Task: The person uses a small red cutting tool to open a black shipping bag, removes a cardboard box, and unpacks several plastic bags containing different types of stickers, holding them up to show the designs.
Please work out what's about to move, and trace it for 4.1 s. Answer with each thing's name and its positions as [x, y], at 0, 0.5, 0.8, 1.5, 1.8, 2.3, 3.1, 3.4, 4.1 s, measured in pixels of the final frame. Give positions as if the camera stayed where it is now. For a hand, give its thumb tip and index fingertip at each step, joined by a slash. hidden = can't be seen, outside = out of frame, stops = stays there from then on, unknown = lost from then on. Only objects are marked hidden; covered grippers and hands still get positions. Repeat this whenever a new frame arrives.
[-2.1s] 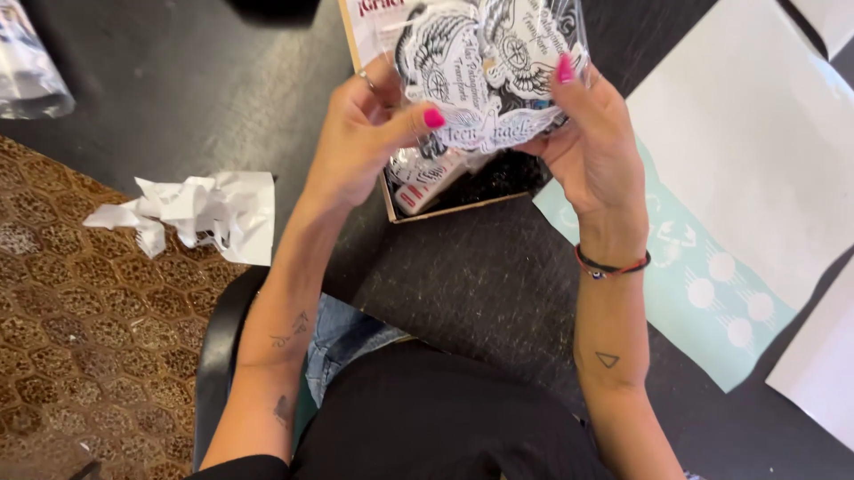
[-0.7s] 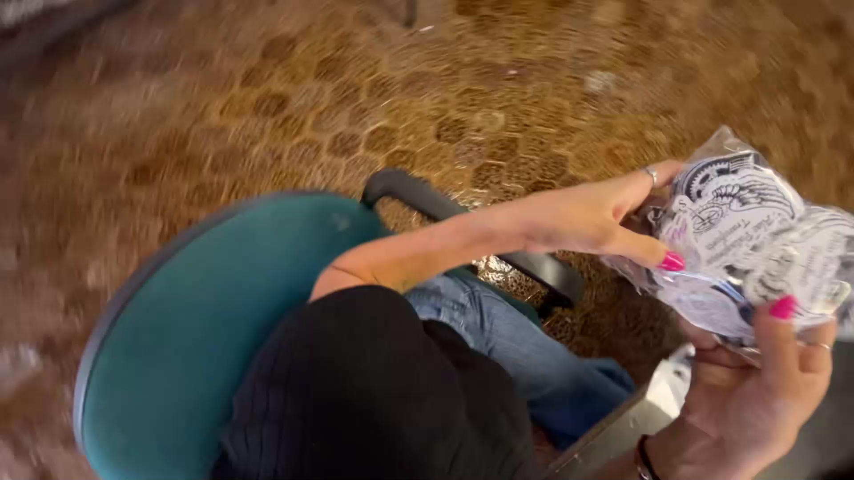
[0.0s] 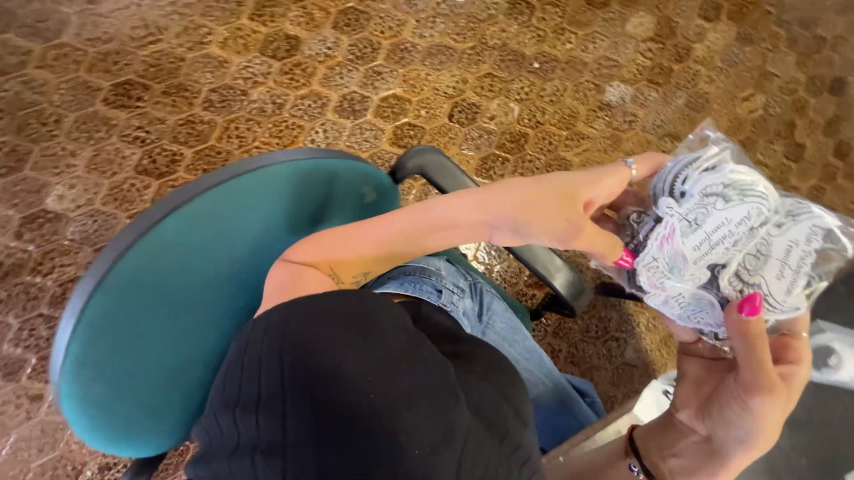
clear bag of wing stickers: [727, 240] [598, 149] [473, 108] [524, 49] [515, 65] [508, 76] stops
left hand: [628, 268]/[689, 176] [521, 204]/[539, 112] [437, 185]/[430, 109] [491, 71]/[477, 22] [482, 88]/[474, 40] [489, 81]/[472, 32] [457, 28]/[473, 30] [454, 26]/[474, 33] [455, 33]/[470, 36]
right hand: [740, 301]/[773, 257] [625, 197]/[641, 155] [525, 191]/[531, 87] [561, 113]/[568, 37] [557, 102]/[558, 45] [572, 84]/[555, 73] [590, 66]/[553, 47] [585, 73]/[550, 55] [586, 73]/[550, 56]

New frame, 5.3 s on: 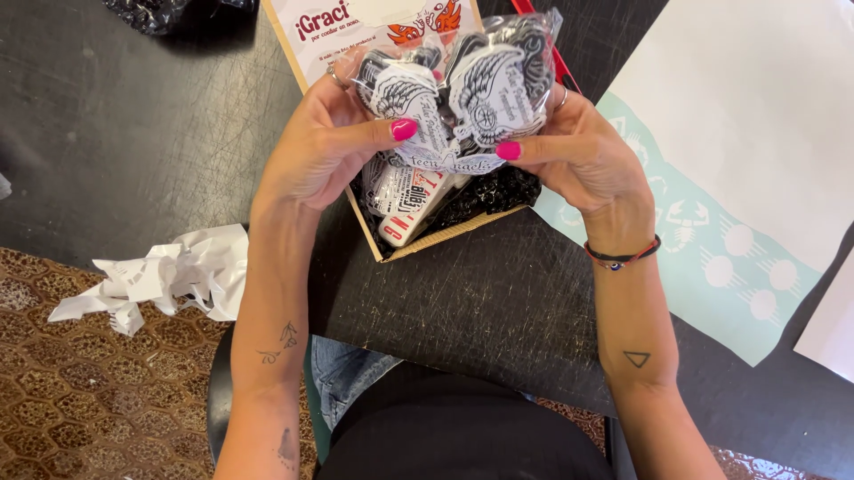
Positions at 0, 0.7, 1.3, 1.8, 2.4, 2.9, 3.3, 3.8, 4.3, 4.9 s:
clear bag of wing stickers: [454, 99] [448, 122] [447, 124] [461, 94] [276, 185] stops
clear bag of red and black text stickers: [411, 197] [411, 197] [411, 197] [411, 197] [411, 197] [452, 143] [467, 170] [467, 157] [466, 169] [423, 134]
left hand: [408, 134]/[398, 64] [449, 128]/[410, 37] [449, 131]/[406, 34] [408, 130]/[396, 65] [233, 170]/[174, 140] [422, 161]/[410, 112] [442, 174]/[428, 138] [445, 173]/[426, 138] [461, 193]/[444, 144] [400, 103]/[348, 61]
right hand: [505, 154]/[506, 112] [514, 121]/[484, 108] [516, 122]/[491, 136] [571, 118]/[542, 85] [547, 134]/[517, 98] [562, 148]/[537, 107] [530, 159]/[495, 118] [534, 158]/[494, 117] [544, 143]/[506, 104] [491, 171]/[507, 74]

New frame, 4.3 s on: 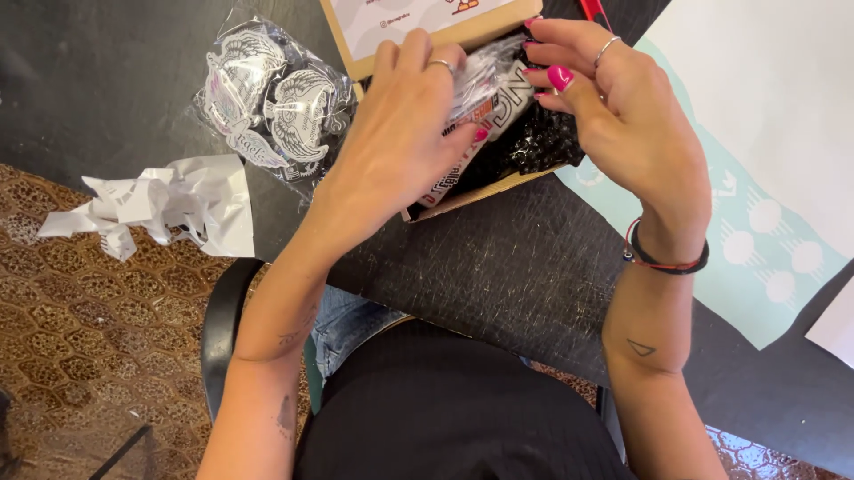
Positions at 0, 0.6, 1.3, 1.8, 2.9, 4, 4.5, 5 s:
clear bag of red and black text stickers: [480, 100] [432, 27] [492, 4] [485, 11] [479, 11] stops
left hand: [472, 134]/[458, 77] outside [455, 91]/outside [462, 101]/[408, 81] [427, 99]/[408, 27] [439, 93]/outside [440, 91]/outside [443, 96]/[407, 9]
right hand: [569, 73]/[531, 26] [508, 92]/outside [560, 50]/outside [595, 9]/outside [569, 20]/outside outside outside outside

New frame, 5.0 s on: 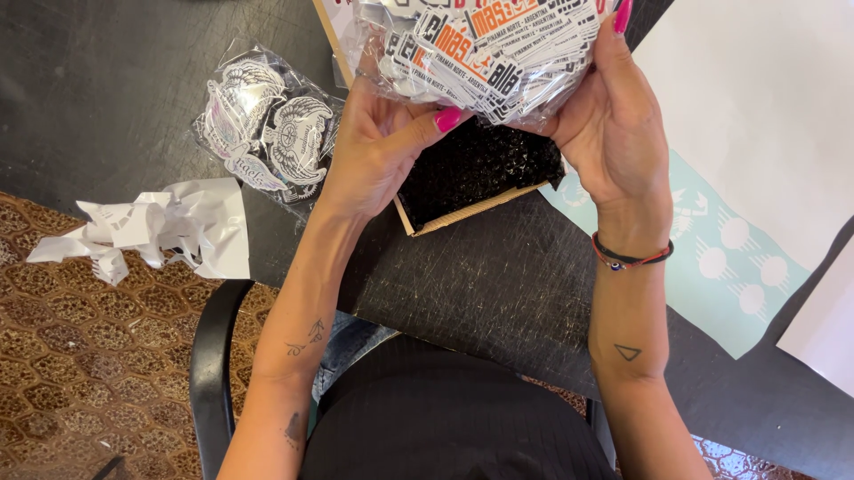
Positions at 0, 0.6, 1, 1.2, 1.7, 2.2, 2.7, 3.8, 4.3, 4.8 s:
clear bag of red and black text stickers: [480, 51] [479, 52] [481, 42] [476, 43] [473, 46] [474, 53] [473, 48] [473, 70] [478, 64] [487, 64]
left hand: [443, 129]/[409, 48] [440, 129]/[404, 47] [441, 128]/[406, 48] [438, 127]/[407, 65] [439, 126]/[409, 58] [433, 134]/[393, 39] [436, 130]/[406, 50] [429, 145]/[397, 59] [435, 140]/[404, 35] [434, 138]/[403, 33]
right hand: [610, 24]/outside [613, 29]/[546, 1] [599, 46]/[538, 20] [592, 49]/[545, 22] [582, 58]/[550, 28] [602, 47]/[534, 30] [597, 53]/[543, 27] [579, 58]/[546, 36] [591, 56]/[553, 34] [595, 50]/[551, 22]

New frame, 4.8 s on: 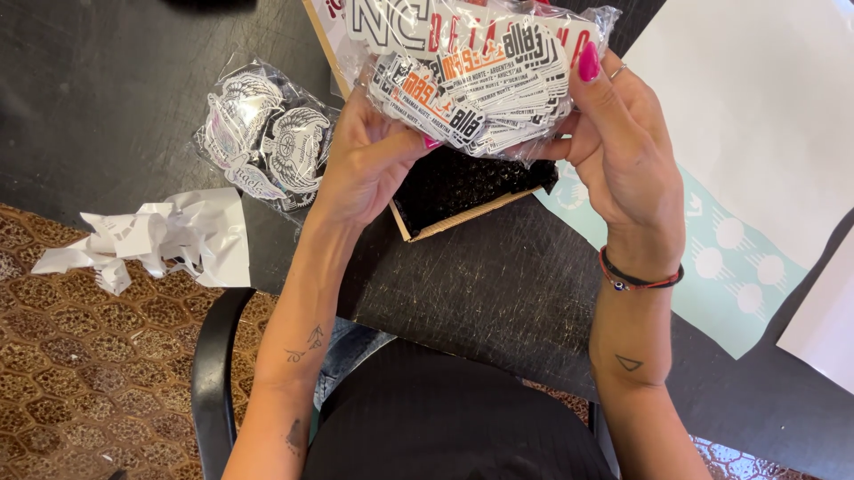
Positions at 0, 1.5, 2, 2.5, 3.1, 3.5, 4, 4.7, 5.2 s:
clear bag of red and black text stickers: [478, 75] [386, 63] [441, 58] [480, 84] [454, 105] [452, 98] [462, 103] [482, 97] [479, 99]
open cardboard box: [464, 165] [466, 112] [459, 142] [449, 111] stops
left hand: [429, 147]/[396, 47] [323, 112]/[300, 50] [357, 85]/[341, 42] [450, 63]/[459, 29] [432, 128]/[423, 136] [435, 127]/[425, 135] [431, 121]/[423, 144] [437, 89]/[427, 55] [438, 101]/[430, 92]
right hand: [579, 61]/[538, 34] [414, 170]/[440, 155] [451, 181]/[425, 166] [467, 148]/[505, 135] [490, 137]/[507, 76] [457, 136]/[467, 54] [520, 94]/[516, 86] [572, 93]/[526, 89] [494, 129]/[509, 57]

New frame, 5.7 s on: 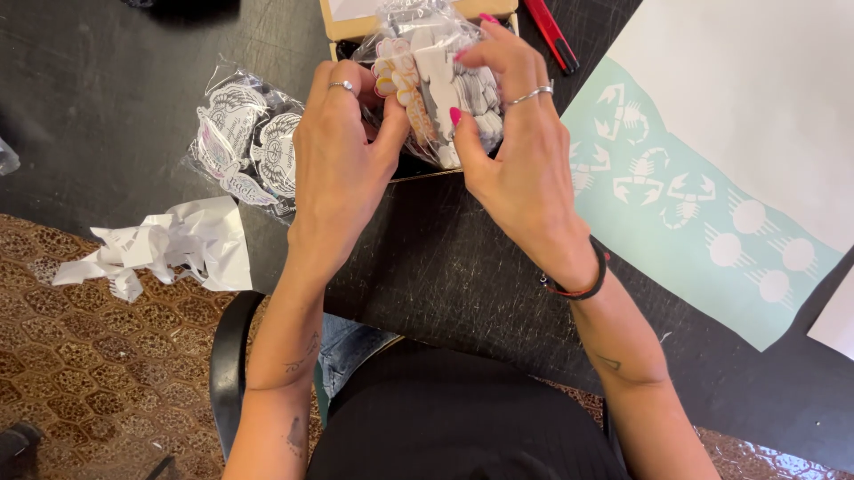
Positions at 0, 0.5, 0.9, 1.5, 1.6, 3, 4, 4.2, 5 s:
clear bag of red and black text stickers: [440, 85] [440, 78] [436, 81] [446, 87] [440, 88] [449, 83] [439, 86] [437, 86] [468, 97]
stack of colorful die-cut stickers: [404, 91] [418, 75] [416, 74] [419, 78] [420, 96] [427, 86] [175, 82] [118, 87] [110, 97]
left hand: [394, 95]/[384, 98] [416, 92]/[395, 109] [430, 82]/[396, 104] [418, 64]/[403, 68] [396, 71]/[390, 70] [444, 84]/[392, 80] [104, 103]/[141, 62] [54, 86]/[65, 92] [414, 93]/[412, 92]
right hand: [470, 119]/[462, 58] [452, 119]/[445, 90] [462, 122]/[436, 88] [512, 122]/[452, 92] [513, 114]/[459, 79] [481, 94]/[488, 52] [493, 99]/[456, 64] [490, 105]/[458, 65] [506, 94]/[465, 66]

